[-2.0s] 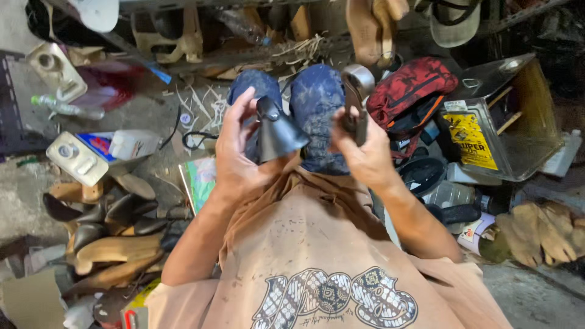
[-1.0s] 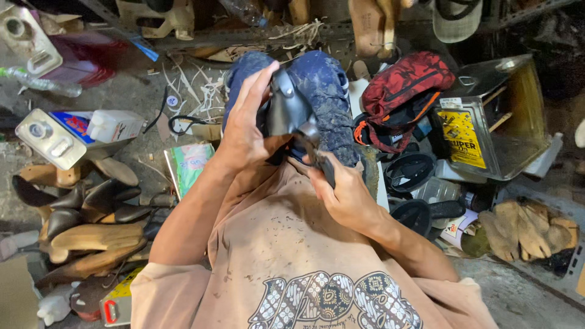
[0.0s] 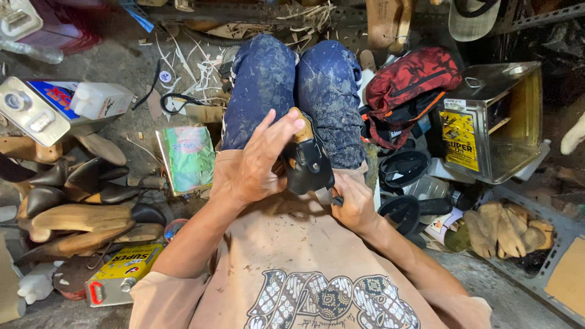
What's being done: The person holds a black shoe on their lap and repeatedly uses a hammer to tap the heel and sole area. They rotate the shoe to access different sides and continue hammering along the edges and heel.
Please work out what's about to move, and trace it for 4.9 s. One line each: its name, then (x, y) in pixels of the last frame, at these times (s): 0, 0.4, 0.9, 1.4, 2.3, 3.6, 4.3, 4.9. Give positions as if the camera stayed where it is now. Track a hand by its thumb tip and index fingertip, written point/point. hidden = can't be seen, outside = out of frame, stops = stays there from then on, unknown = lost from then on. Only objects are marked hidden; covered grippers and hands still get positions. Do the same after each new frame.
black shoe on wooden last: (304, 157) (310, 148) (315, 115) (327, 117) (310, 111) (301, 80) (299, 92) (308, 95)
metal pincers (used as hammer): (333, 194) (364, 197) (344, 188) stops
left hand: (311, 167)/(298, 125) (320, 184)/(330, 152) (316, 135)/(319, 105) (326, 136)/(322, 111) (309, 126)/(312, 100) (314, 84)/(311, 58) (325, 114)/(318, 72) (330, 113)/(338, 83)
right hand: (331, 187)/(328, 176) (358, 205)/(357, 190) (366, 172)/(372, 148) (368, 141)/(371, 124) (346, 117)/(345, 90) (372, 89)/(374, 68) (365, 105)/(368, 85) (340, 110)/(353, 93)

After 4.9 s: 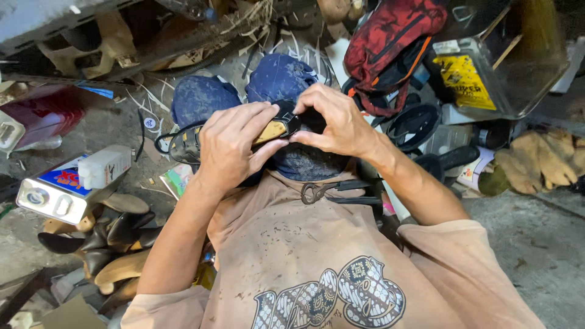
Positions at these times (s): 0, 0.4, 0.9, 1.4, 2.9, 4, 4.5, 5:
black shoe on wooden last: (251, 133) (255, 125) (251, 159) (252, 128) (255, 204) (233, 169) (248, 194) (256, 207)
metal pincers (used as hammer): (335, 193) (335, 193) (335, 193) (330, 186) (328, 151) (284, 187) (299, 206) (314, 206)
left hand: (283, 140)/(278, 109) (281, 136)/(276, 107) (261, 169)/(260, 125) (263, 159)/(235, 118) (282, 217)/(213, 181) (254, 192)/(205, 124) (268, 196)/(195, 158) (267, 205)/(246, 177)
right hand: (289, 136)/(298, 112) (284, 135)/(296, 113) (340, 62)/(338, 29) (333, 188)/(343, 179) (312, 170)/(306, 150) (286, 206)/(277, 187) (296, 204)/(292, 190) (310, 205)/(309, 195)

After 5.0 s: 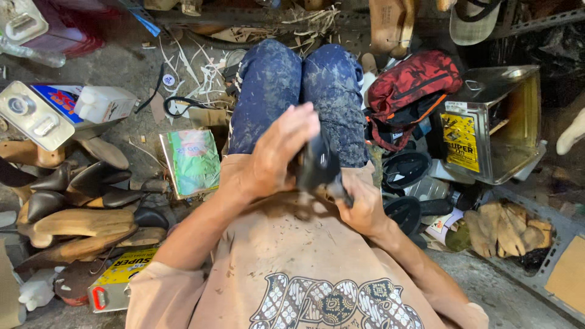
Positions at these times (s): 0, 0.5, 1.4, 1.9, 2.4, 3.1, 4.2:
black shoe on wooden last: (315, 160) (312, 88) (329, 107) (304, 80) (305, 95) (317, 105) (306, 134)
metal pincers (used as hammer): (340, 192) (332, 165) (342, 155) (320, 123) (324, 141) (338, 146) (361, 169)
left hand: (322, 164)/(322, 126) (328, 112)/(307, 39) (340, 60)/(338, 48) (310, 34)/(312, 29) (299, 49)/(311, 49) (332, 110)/(313, 56) (319, 81)/(313, 61)
right hand: (336, 191)/(337, 181) (335, 186)/(328, 165) (342, 175)/(335, 167) (320, 138)/(322, 120) (323, 155)/(311, 152) (336, 170)/(335, 173) (367, 170)/(362, 161)

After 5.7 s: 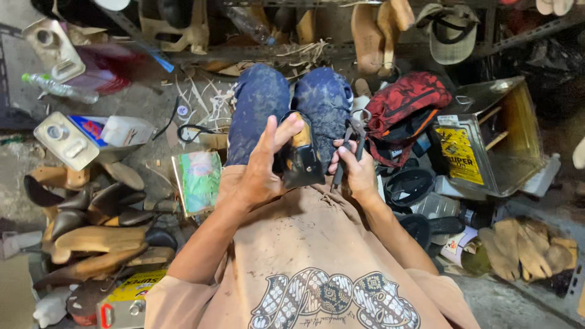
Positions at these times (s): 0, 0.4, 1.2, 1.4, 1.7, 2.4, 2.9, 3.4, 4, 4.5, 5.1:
black shoe on wooden last: (301, 154) (322, 127) (308, 146) (308, 148) (302, 150) (282, 135) (297, 136) (293, 132) (292, 130) (307, 103) (301, 105)
metal pincers (used as hammer): (350, 146) (356, 150) (340, 189) (340, 189) (340, 189) (340, 189) (340, 189) (340, 189) (340, 189) (340, 195) (341, 161)
left hand: (315, 173)/(276, 115) (309, 153)/(329, 87) (298, 163)/(295, 142) (298, 163)/(296, 143) (300, 171)/(289, 129) (276, 136)/(267, 112) (291, 138)/(291, 118) (286, 137)/(288, 116) (285, 137)/(286, 114) (293, 135)/(292, 94) (289, 109)/(289, 101)
right hand: (340, 149)/(335, 145) (346, 163)/(342, 167) (361, 164)/(362, 155) (362, 166)/(362, 157) (357, 165)/(360, 147) (325, 132)/(329, 115) (334, 127)/(337, 112) (336, 124)/(337, 111) (338, 123)/(338, 111) (352, 195)/(356, 191) (331, 172)/(331, 196)

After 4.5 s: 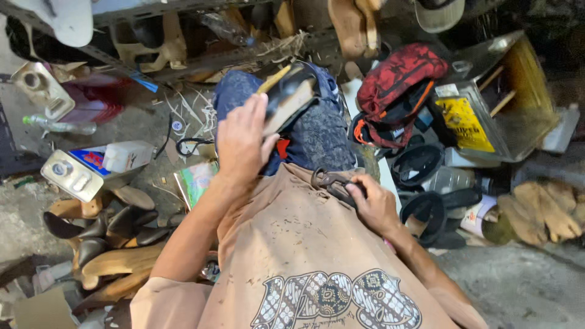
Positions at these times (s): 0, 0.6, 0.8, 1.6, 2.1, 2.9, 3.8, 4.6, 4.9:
black shoe on wooden last: (283, 102) (276, 107) (276, 107) (280, 107) (274, 98) (282, 99) (277, 99) (291, 99) (303, 92)
metal pincers (used as hammer): (336, 187) (325, 158) (308, 150) (307, 140) (302, 129) (310, 137) (305, 114) (326, 118) (330, 122)
left hand: (277, 136)/(265, 97) (265, 113)/(264, 104) (268, 126)/(260, 99) (270, 128)/(269, 103) (271, 117)/(263, 92) (273, 124)/(275, 95) (276, 102)/(272, 74) (287, 114)/(298, 75) (290, 123)/(304, 82)
right hand: (349, 186)/(352, 181) (317, 171)/(322, 194) (310, 162)/(311, 164) (318, 160)/(317, 159) (315, 150)/(315, 151) (321, 156)/(318, 147) (310, 134)/(306, 118) (334, 136)/(332, 119) (337, 139)/(338, 119)

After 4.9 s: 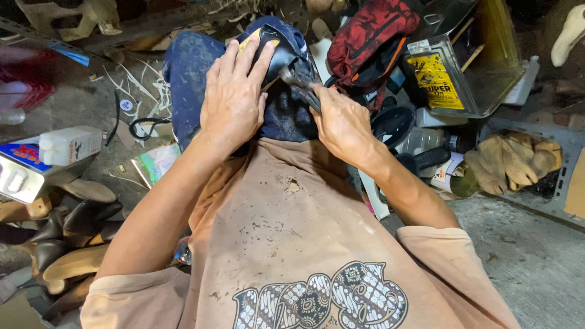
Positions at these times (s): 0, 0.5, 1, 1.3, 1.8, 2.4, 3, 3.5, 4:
black shoe on wooden last: (270, 57) (270, 63) (267, 54) (258, 61) (241, 73) (259, 66) (236, 74) (237, 82) (242, 81)
metal pincers (used as hammer): (304, 91) (303, 95) (299, 90) (302, 89) (278, 66) (302, 83) (318, 120) (267, 120) (271, 111)
left hand: (259, 95)/(270, 45) (259, 97)/(270, 44) (276, 61)/(265, 25) (263, 52)/(264, 23) (253, 64)/(257, 17) (257, 91)/(247, 25) (217, 99)/(213, 71) (228, 120)/(217, 88) (224, 111)/(219, 87)
right hand: (313, 110)/(312, 87) (315, 112)/(310, 97) (312, 112)/(310, 97) (307, 110)/(301, 71) (295, 92)/(284, 61) (305, 106)/(311, 69) (309, 139)/(306, 123) (279, 130)/(276, 111) (296, 119)/(301, 112)

